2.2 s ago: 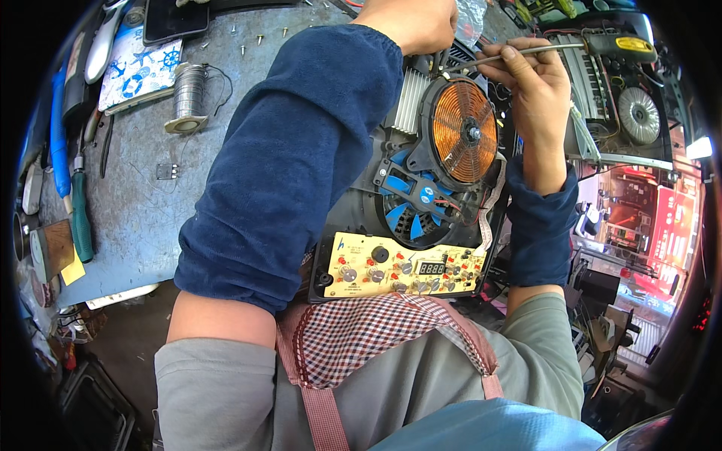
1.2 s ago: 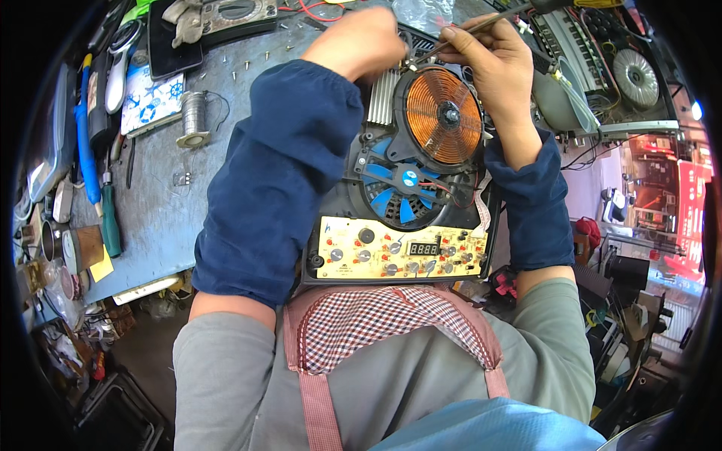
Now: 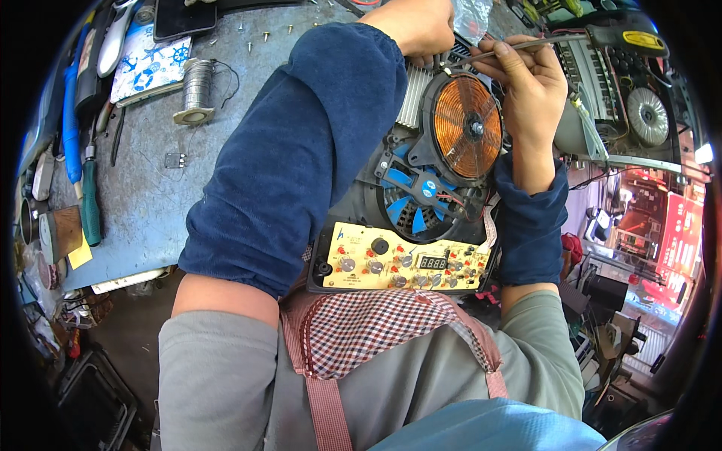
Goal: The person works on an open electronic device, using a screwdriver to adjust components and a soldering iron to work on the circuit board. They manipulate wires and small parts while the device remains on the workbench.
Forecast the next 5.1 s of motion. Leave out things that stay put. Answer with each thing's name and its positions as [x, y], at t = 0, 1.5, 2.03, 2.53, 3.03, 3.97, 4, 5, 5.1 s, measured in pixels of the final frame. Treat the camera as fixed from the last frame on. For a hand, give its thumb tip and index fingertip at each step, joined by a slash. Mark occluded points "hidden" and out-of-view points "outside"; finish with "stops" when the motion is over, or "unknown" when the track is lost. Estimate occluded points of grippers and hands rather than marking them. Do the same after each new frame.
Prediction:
screwdriver with black and yellow handle: [570, 39] [570, 35] [572, 34] [562, 39] [541, 39] [517, 106] [520, 106] [525, 117] [512, 106]
round copper induction coil: [467, 127] [467, 127] [467, 127] [467, 127] [467, 127] [459, 114] [459, 112] [482, 74] [488, 52]
left hand: [434, 32]/[439, 36] [436, 37]/[442, 33] [436, 39]/[437, 34] [433, 36]/[436, 36] [431, 40]/[436, 42] [438, 46]/[441, 37] [440, 46]/[440, 37] [435, 114]/[486, 56] [447, 87]/[484, 37]
right hand: [503, 44]/[503, 39] [496, 45]/[495, 34] [496, 39]/[494, 26] [494, 43]/[499, 37] [513, 40]/[516, 37] [497, 116]/[491, 93] [497, 112]/[489, 89] [533, 49]/[532, 64] [541, 42]/[532, 50]

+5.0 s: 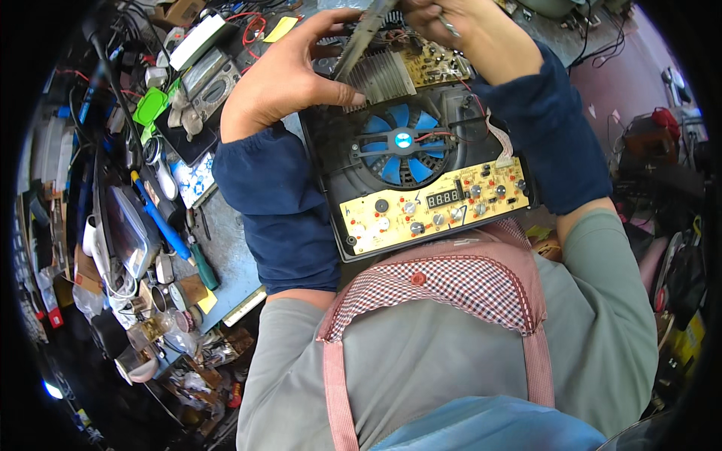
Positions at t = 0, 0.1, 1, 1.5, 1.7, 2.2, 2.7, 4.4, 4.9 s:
screwdriver with black and yellow handle: [447, 24] [433, 25] [388, 22] [344, 23] [344, 24] [343, 23] [339, 25] hidden hidden
round copper induction coil: [361, 37] [345, 22] [314, 15] [304, 28] [304, 28] [304, 28] [304, 28] [304, 28] hidden
left hand: [358, 93]/[360, 20] [339, 74]/[336, 16] [303, 21]/[297, 16] [350, 46]/[352, 35] [350, 46]/[353, 33] [350, 46]/[350, 32] [351, 47]/[351, 34] [350, 50]/[348, 39] [353, 46]/[349, 40]

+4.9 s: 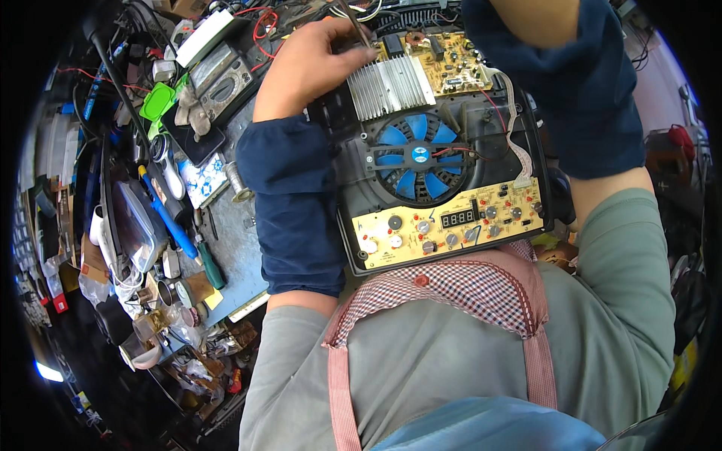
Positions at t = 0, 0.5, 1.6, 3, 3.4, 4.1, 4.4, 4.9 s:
screwdriver with black and yellow handle: hidden [362, 1] outside hidden hidden [553, 61] [554, 60] [576, 95]
round copper induction coil: hidden hidden hidden hidden [324, 9] outside outside [370, 2]
left hand: [372, 46]/[368, 38] [381, 29]/[375, 28] [362, 19]/[365, 18] [350, 36]/[351, 31] [271, 13]/[276, 20] [293, 15]/[275, 10] [307, 10]/outside [325, 21]/[321, 6]

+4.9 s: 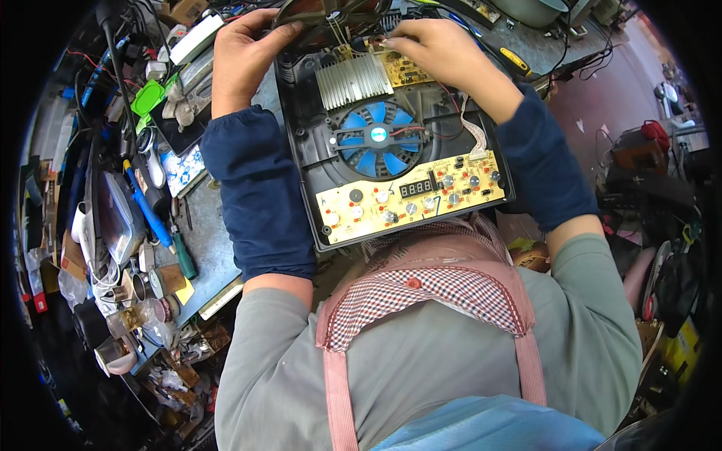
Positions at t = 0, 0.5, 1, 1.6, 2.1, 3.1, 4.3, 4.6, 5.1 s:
round copper induction coil: [333, 11] [331, 26] [327, 30] [334, 25] [334, 26] [335, 30] [333, 25] [321, 22] [300, 21]
left hand: [295, 27]/[292, 16] [289, 26]/[286, 14] [295, 34]/[293, 17] [296, 42]/[297, 19] [293, 44]/[296, 20] [295, 51]/[299, 24] [296, 39]/[296, 22] [275, 16]/[272, 13] [259, 24]/[264, 29]
right hand: [394, 46]/[394, 37] [383, 51]/[393, 43] [429, 35]/[421, 35] [451, 64]/[434, 50] [442, 73]/[434, 60] [439, 70]/[439, 64] [440, 63]/[435, 56] [455, 23]/[451, 12] [498, 47]/[504, 43]

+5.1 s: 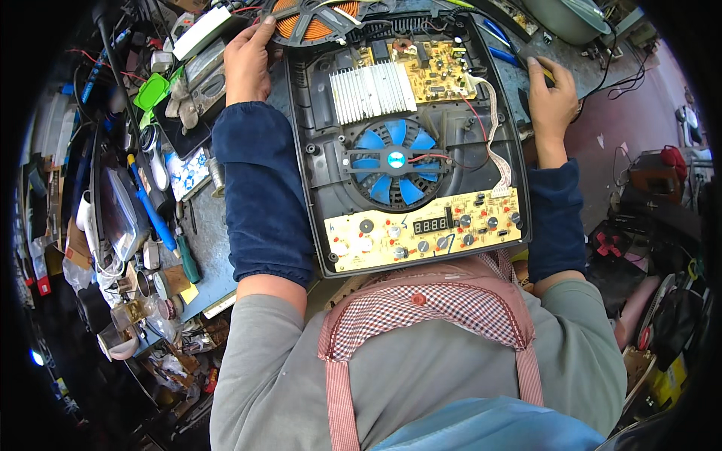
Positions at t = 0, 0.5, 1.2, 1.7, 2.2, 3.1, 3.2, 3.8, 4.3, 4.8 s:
screwdriver with black and yellow handle: [531, 63] [530, 63] [527, 59] [634, 60] [602, 2] outside outside outside outside outside
left hand: [269, 18]/[275, 22] [264, 28]/[271, 35] [219, 66]/[224, 69] [189, 111]/[194, 110] [194, 117]/[196, 118] [249, 119]/[246, 114] [242, 114]/[240, 109] [252, 93]/[250, 84] [271, 103]/[272, 97] [265, 120]/[262, 115]
right hand: [533, 64]/[539, 59] [539, 69]/[540, 63] [535, 67]/[539, 54] [639, 68]/[648, 67] unknown

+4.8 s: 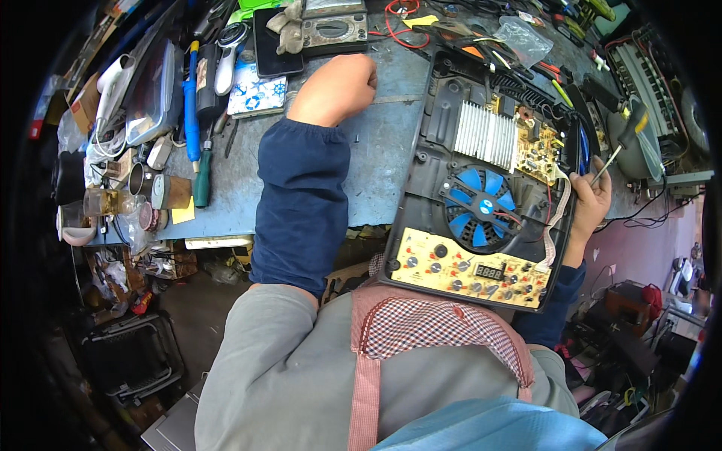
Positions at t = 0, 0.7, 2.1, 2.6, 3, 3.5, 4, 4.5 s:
screwdriver with black and yellow handle: [626, 138] [622, 138] [614, 138] [613, 148] [630, 162] [517, 111] [534, 86] [536, 83]
left hand: [369, 91]/[367, 84] [357, 26]/[349, 23] [397, 44]/[380, 37] [443, 24]/[441, 22] [510, 83]/[519, 75] [505, 76]/[517, 66] [498, 81]/[508, 64] [484, 89]/[487, 74]
right hand: [575, 173]/[591, 157] [580, 161]/[584, 148] [577, 152]/[583, 141] [594, 161]/[587, 151] [677, 168]/[677, 154] [632, 74]/[628, 68] [609, 65]/[607, 61] [568, 49]/[569, 50]

